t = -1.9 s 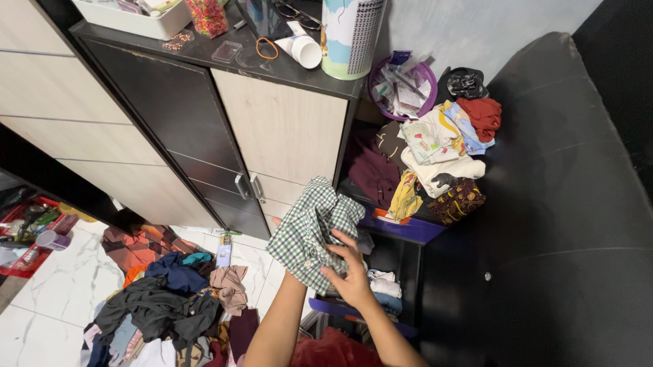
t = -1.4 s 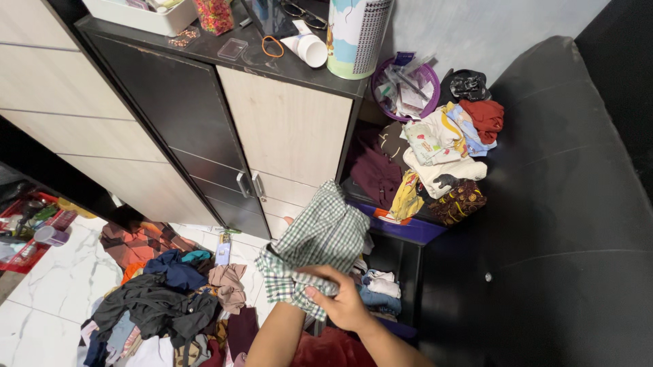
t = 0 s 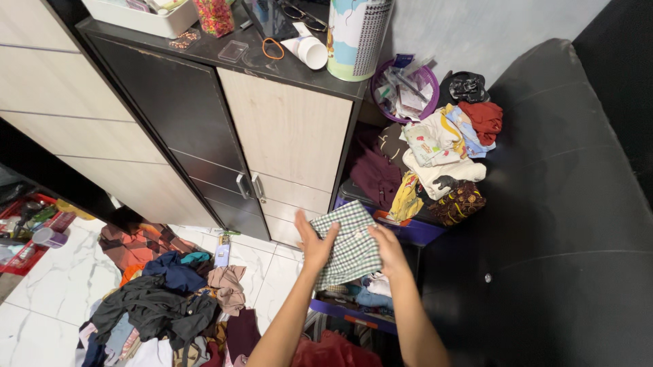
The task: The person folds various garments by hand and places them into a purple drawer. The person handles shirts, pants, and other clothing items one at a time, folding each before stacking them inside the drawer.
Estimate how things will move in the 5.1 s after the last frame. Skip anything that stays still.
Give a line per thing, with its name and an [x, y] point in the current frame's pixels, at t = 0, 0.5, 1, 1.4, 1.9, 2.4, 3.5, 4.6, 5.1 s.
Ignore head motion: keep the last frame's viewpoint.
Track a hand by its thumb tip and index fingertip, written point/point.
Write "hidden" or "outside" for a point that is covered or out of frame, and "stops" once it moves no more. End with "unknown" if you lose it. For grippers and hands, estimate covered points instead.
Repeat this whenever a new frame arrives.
green and white checkered shirt: [346, 243] [354, 263] [345, 264] [343, 245] [351, 250] [352, 227] [350, 244] [355, 271] [381, 256]
left hand: [332, 221]/[305, 215] [350, 249]/[347, 239] [347, 252]/[345, 242] [324, 225]/[326, 226] [335, 226]/[337, 226] [330, 220]/[341, 214] [342, 224]/[349, 226] [354, 259]/[351, 251] [369, 276]/[363, 267]
right hand: [370, 228]/[361, 226] [365, 252]/[365, 220] [366, 240]/[368, 228] [367, 241]/[368, 229] [384, 238]/[395, 213] [354, 233]/[360, 226] [351, 236]/[349, 226] [351, 278]/[356, 264] [389, 263]/[393, 250]

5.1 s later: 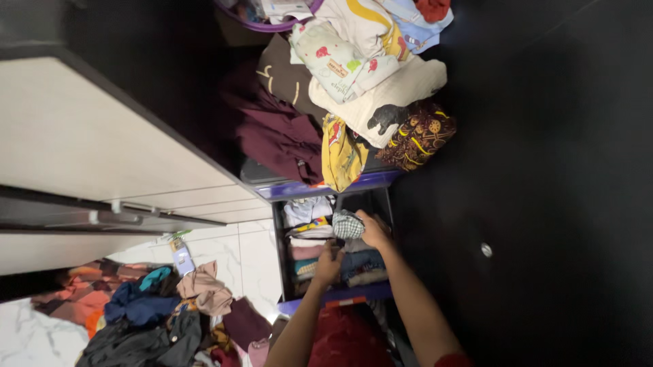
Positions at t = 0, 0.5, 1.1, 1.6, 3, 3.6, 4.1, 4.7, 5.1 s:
green and white checkered shirt: [349, 224] [346, 223] [346, 228] [347, 227] [359, 236] stops
white garment with red and green prints: [337, 63] [337, 63] [337, 63] [337, 63] [255, 231] [261, 259] [206, 299] [189, 298] [247, 286]
left hand: [343, 251]/[335, 241] [345, 254]/[345, 235] [346, 267]/[342, 247] [339, 239]/[329, 221] [261, 245]/[255, 208] [236, 262]/[228, 245] [156, 315]/[198, 263] [185, 285]/[216, 257] [241, 266]/[233, 242]
right hand: [362, 224]/[362, 207] [347, 226]/[346, 220] [344, 233]/[344, 222] [352, 223]/[353, 213] [280, 242]/[277, 221] [264, 230]/[266, 226] [219, 327]/[212, 316] [219, 337]/[200, 312] [265, 269]/[257, 258]

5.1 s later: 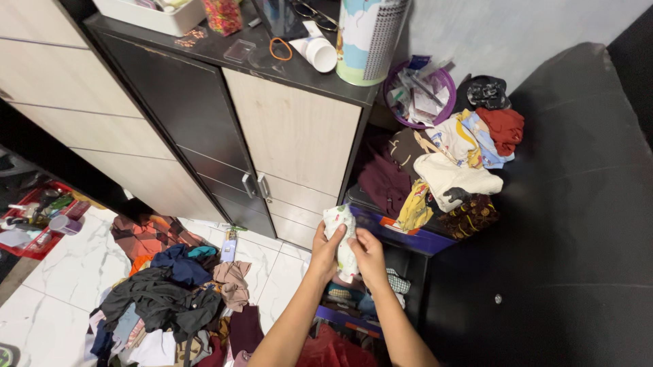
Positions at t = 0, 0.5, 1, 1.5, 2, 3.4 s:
white garment with red and green prints: [343, 240] [348, 253] [363, 288] [393, 250] [391, 258] [404, 264]
left hand: [342, 227]/[337, 215] [348, 232]/[351, 230] [363, 269]/[354, 268] [366, 279]/[361, 271] [358, 278]/[359, 274] [352, 210]/[355, 206]
right hand: [349, 240]/[346, 232] [357, 255]/[353, 244] [363, 288]/[365, 277] [398, 256]/[396, 246] [385, 257]/[388, 254] [485, 138]/[494, 121]

